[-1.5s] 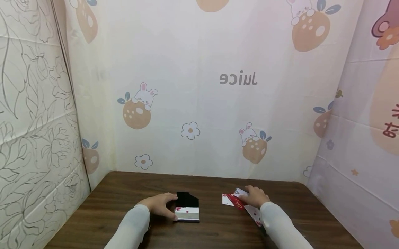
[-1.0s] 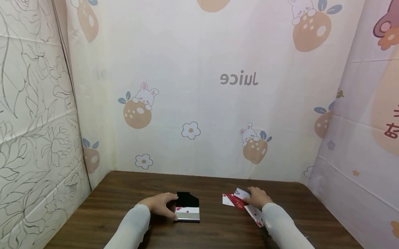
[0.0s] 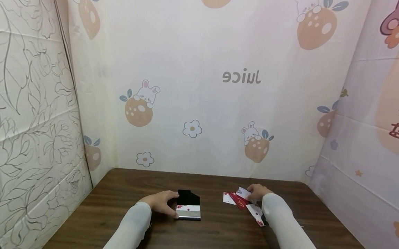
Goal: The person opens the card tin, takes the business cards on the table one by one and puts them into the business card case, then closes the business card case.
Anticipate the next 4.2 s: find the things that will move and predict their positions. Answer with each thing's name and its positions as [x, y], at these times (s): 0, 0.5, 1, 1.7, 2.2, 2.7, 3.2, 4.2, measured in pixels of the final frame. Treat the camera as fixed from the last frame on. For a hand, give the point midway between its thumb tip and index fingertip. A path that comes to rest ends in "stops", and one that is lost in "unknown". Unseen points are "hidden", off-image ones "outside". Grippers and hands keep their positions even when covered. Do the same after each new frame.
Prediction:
pale lavender business card: [245, 194] [246, 192] [247, 192] [247, 191] [239, 190] [225, 190] [210, 191] [188, 199]
right hand: [254, 197] [254, 196] [256, 192] [256, 188] [247, 187] [233, 187] [217, 187] [196, 195]

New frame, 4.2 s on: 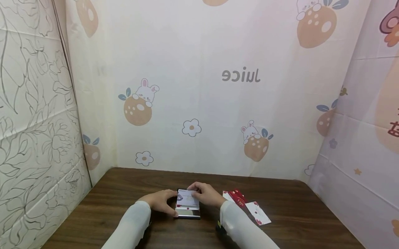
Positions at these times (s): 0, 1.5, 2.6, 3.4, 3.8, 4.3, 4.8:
pale lavender business card: [188, 198] [187, 206] stops
right hand: [195, 194] [195, 207] [197, 207] [213, 200] [224, 199] [240, 200] [254, 205]

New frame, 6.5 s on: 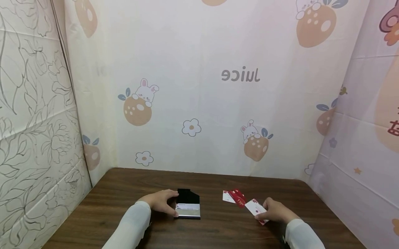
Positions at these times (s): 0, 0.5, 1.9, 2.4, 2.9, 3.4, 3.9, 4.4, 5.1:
white business card with red floral corners: [257, 210] [257, 209] [250, 201] [238, 199] [223, 195] [207, 194] [194, 196] [189, 198] [188, 201]
right hand: [267, 214] [268, 211] [263, 200] [250, 197] [234, 194] [217, 192] [204, 193] [199, 195] [198, 198]

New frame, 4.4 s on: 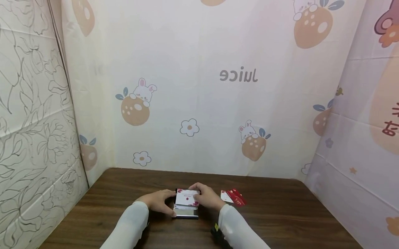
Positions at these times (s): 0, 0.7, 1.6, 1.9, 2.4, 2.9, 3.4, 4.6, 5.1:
white business card with red floral corners: [187, 198] [186, 201] [185, 206] stops
right hand: [197, 195] [196, 198] [195, 207] [195, 208] [195, 208] [195, 207] [196, 206] [230, 195] [241, 198]

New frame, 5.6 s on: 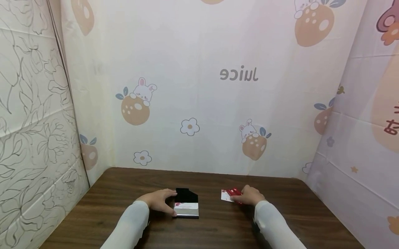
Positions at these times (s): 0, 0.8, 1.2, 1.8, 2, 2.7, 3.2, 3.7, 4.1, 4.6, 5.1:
red VIP card: [236, 194] [237, 195] [236, 194] [235, 194] [235, 194] [232, 192] [222, 191] [211, 191] [201, 192] [190, 194] [187, 198]
right hand: [244, 200] [244, 199] [243, 197] [245, 193] [245, 193] [241, 188] [232, 187] [220, 187] [209, 188] [199, 191] [195, 194]

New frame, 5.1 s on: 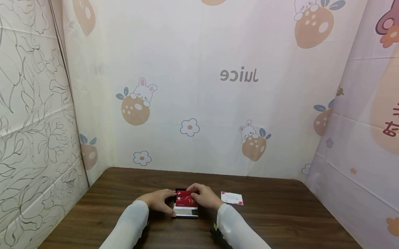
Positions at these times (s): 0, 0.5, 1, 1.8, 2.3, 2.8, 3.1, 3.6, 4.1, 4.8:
right hand: [194, 195] [194, 198] [194, 202] [194, 207] [194, 207] [195, 207] [196, 204] [210, 198] [224, 197] [238, 197]

